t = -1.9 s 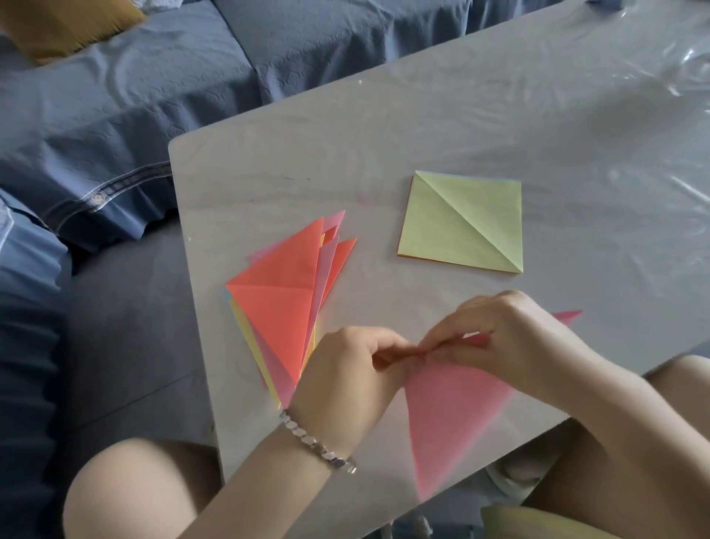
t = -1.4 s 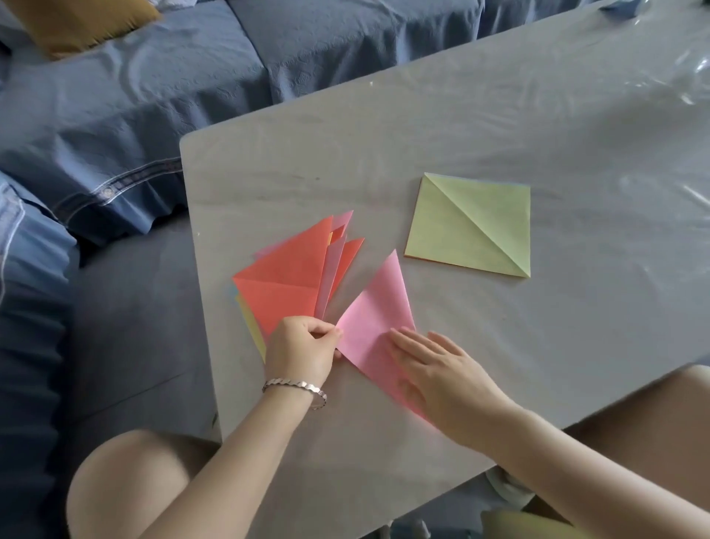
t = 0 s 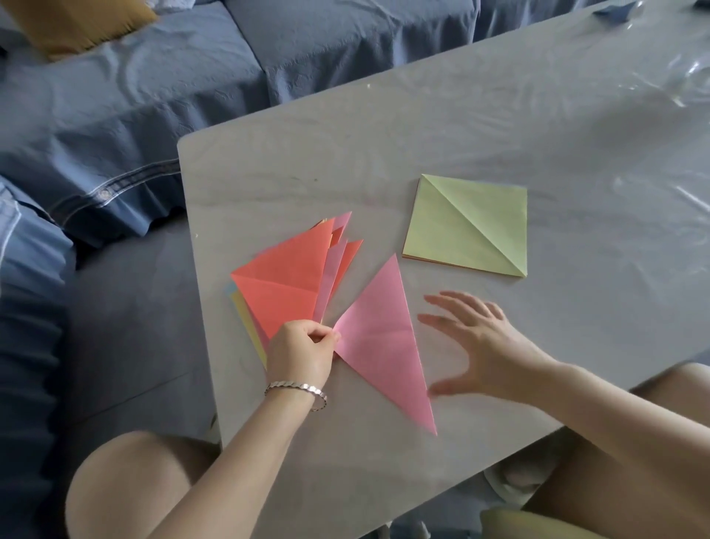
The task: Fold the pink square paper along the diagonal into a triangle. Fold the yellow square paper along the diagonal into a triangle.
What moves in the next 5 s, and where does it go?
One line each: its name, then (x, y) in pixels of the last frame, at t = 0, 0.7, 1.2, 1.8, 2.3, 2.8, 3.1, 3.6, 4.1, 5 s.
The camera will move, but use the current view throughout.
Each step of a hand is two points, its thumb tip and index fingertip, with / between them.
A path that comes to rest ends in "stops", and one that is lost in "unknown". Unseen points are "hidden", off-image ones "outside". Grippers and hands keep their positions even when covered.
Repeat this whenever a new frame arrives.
pink paper sheet: (386, 337) (361, 300) (302, 246) (291, 282) stops
yellow paper sheet: (469, 224) (472, 213) (434, 250) (390, 323) (403, 317) (408, 342) (410, 354) (423, 382) (426, 382) (429, 385)
left hand: (333, 333)/(342, 339) (308, 279)/(316, 281) (324, 258)/(304, 253) (358, 300)/(340, 300) (347, 322)/(347, 314) (350, 318)/(354, 324) (391, 317)/(392, 292) (398, 337)/(408, 306) (396, 337)/(412, 309) (397, 335)/(408, 304)
right hand: (423, 400)/(409, 315) (449, 241)/(450, 245) (449, 292)/(441, 289) (427, 365)/(411, 364) (440, 320)/(446, 324) (432, 319)/(441, 325) (426, 331)/(438, 337) (422, 329)/(425, 323) stops

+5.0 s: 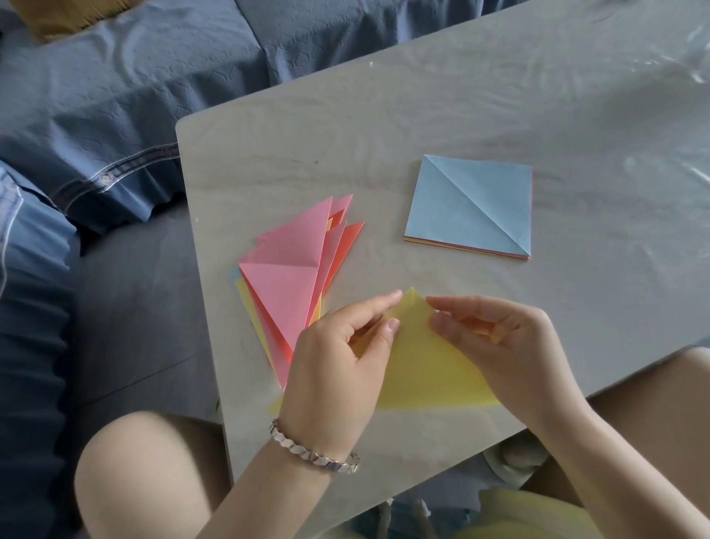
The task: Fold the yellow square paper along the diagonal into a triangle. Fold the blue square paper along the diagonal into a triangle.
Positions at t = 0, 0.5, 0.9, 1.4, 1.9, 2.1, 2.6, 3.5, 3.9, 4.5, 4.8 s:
yellow paper sheet: (424, 365) (425, 373) (449, 373) (398, 310) (403, 315) (403, 318) (403, 318) (395, 305) (304, 273) (301, 260) (301, 260)
left hand: (396, 318)/(407, 286) (397, 323)/(411, 304) (410, 321)/(421, 321) (356, 314)/(361, 318) (355, 314)/(357, 315) (357, 312)/(355, 312) (353, 313)/(357, 316) (339, 289)/(346, 289) (258, 246)/(245, 227) (329, 273)/(336, 264) (341, 284)/(350, 278)
right hand: (422, 316)/(423, 304) (421, 322)/(421, 318) (412, 315)/(405, 312) (415, 353)/(409, 349) (404, 273)/(400, 251) (397, 259)/(396, 232) (420, 316)/(411, 279) (433, 278)/(438, 240) (446, 243)/(455, 224) (449, 244)/(455, 218) (446, 245)/(452, 230)

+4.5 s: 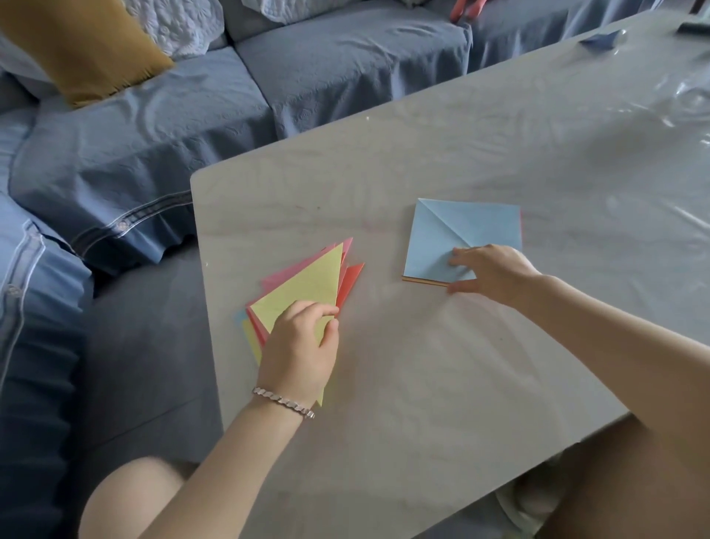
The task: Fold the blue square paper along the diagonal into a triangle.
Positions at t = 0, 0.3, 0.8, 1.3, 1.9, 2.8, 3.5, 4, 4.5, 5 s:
blue paper sheet: (464, 241) (464, 249) (457, 277) (467, 272) (416, 349) (404, 354) (408, 384) (412, 388) stops
left hand: (330, 315)/(336, 306) (342, 325)/(350, 319) (405, 310)/(380, 293) (427, 295)/(412, 301) (362, 314)/(365, 306) (323, 362)/(334, 350) (385, 348)/(391, 329) (391, 346)/(395, 331) (390, 349)/(400, 326) (385, 350)/(399, 328)
right hand: (444, 283)/(449, 257) (442, 283)/(448, 269) (433, 353)/(432, 323) (438, 343)/(436, 295) (435, 375)/(414, 366) (430, 328)/(432, 340) (425, 344)/(431, 351) (423, 347)/(417, 337) (423, 346)/(420, 341) (422, 349)/(418, 344)

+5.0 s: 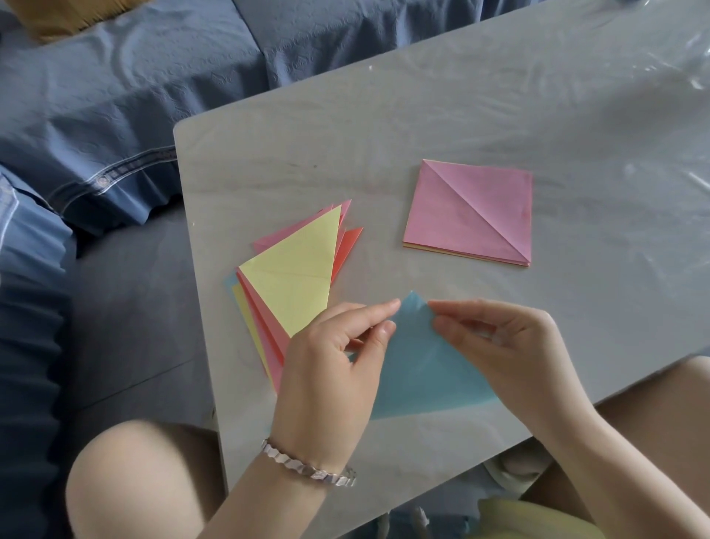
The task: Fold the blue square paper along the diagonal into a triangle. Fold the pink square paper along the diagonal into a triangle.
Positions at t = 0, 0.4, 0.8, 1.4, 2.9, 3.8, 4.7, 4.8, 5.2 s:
blue paper sheet: (424, 367) (426, 390) (411, 337) (396, 335) (400, 338) (302, 255) (286, 277) stops
pink paper sheet: (472, 211) (472, 211) (472, 211) (472, 211) (472, 211) (473, 206) (454, 249) (458, 248) (452, 255)
pale yellow paper sheet: hidden hidden hidden hidden hidden hidden (451, 188) (456, 188) (460, 240)
left hand: (388, 319)/(404, 296) (411, 341)/(419, 334) (365, 318)/(368, 321) (350, 330)/(355, 333) (348, 330)/(353, 334) (356, 302)/(324, 259) (386, 275)/(364, 255) (397, 268)/(374, 252) (411, 270)/(398, 272)
right hand: (427, 319)/(426, 314) (417, 338)/(400, 340) (405, 324)/(391, 317) (415, 305)/(411, 290) (439, 443)/(423, 310) (450, 261)/(470, 225) (460, 314)/(473, 288) (457, 314)/(472, 288) (452, 313)/(460, 297)

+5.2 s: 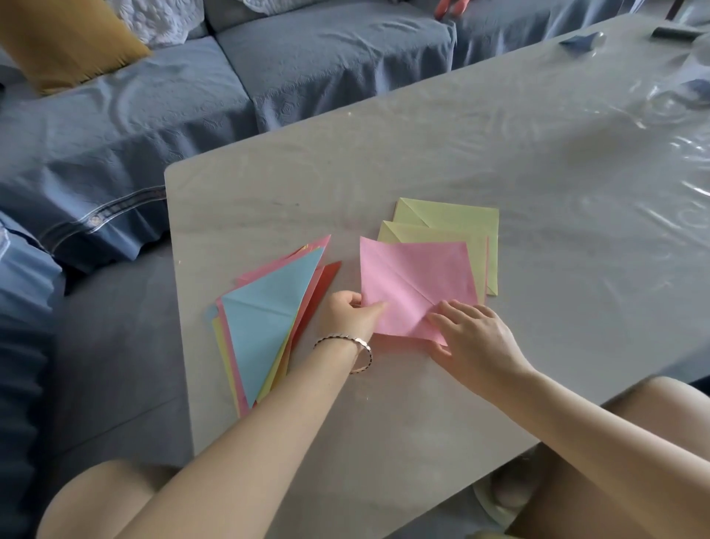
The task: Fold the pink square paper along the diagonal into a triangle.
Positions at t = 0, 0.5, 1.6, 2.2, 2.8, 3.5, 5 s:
pink paper sheet: (417, 287) (390, 339) (384, 366) (384, 388) (383, 397) (363, 350) (364, 360)
left hand: (385, 301)/(373, 303) (354, 319)/(335, 310) (374, 331)/(369, 310) (364, 339)/(368, 325) (366, 345)/(368, 335) (331, 340)/(330, 343) (323, 348)/(327, 352)
right hand: (427, 341)/(434, 326) (421, 398)/(412, 396) (398, 337)/(401, 337) (393, 336)/(393, 330) (393, 344)/(387, 338) (363, 399)/(352, 377) (389, 438)/(386, 318)

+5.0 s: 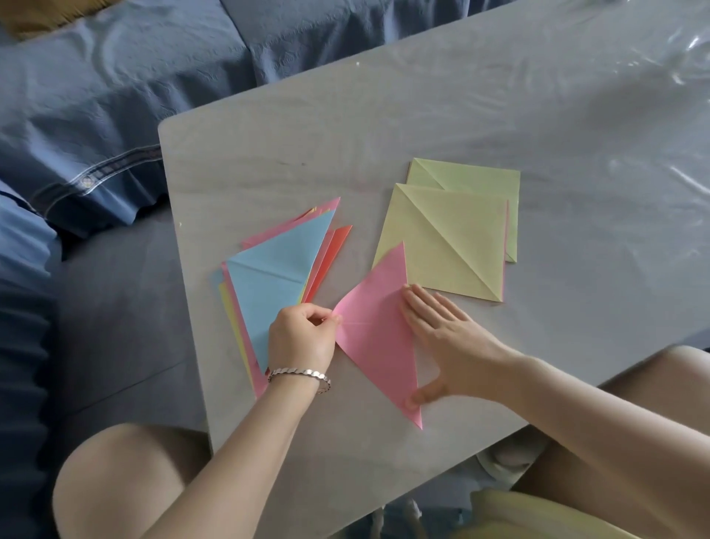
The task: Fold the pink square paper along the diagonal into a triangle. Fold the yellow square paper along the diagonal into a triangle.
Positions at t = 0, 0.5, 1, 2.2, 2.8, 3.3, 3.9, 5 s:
pink paper sheet: (380, 328) (338, 287) (276, 265) (268, 278) stops
pale yellow paper sheet: (446, 239) (446, 239) (444, 237) (445, 269) (441, 280) (400, 303) (381, 314) (413, 357)
left hand: (336, 315)/(340, 319) (291, 261)/(298, 262) (327, 302)/(292, 254) (394, 276)/(386, 272) (376, 270)/(346, 269) (335, 314)/(338, 277) (350, 290)/(338, 300) (388, 324)/(389, 293)
right hand: (406, 405)/(402, 285) (416, 340)/(413, 303) (417, 299)/(430, 241) (431, 322)/(446, 303) (426, 324)/(429, 332) (449, 354)/(439, 330) (419, 361)/(411, 356) (417, 311)/(431, 304)

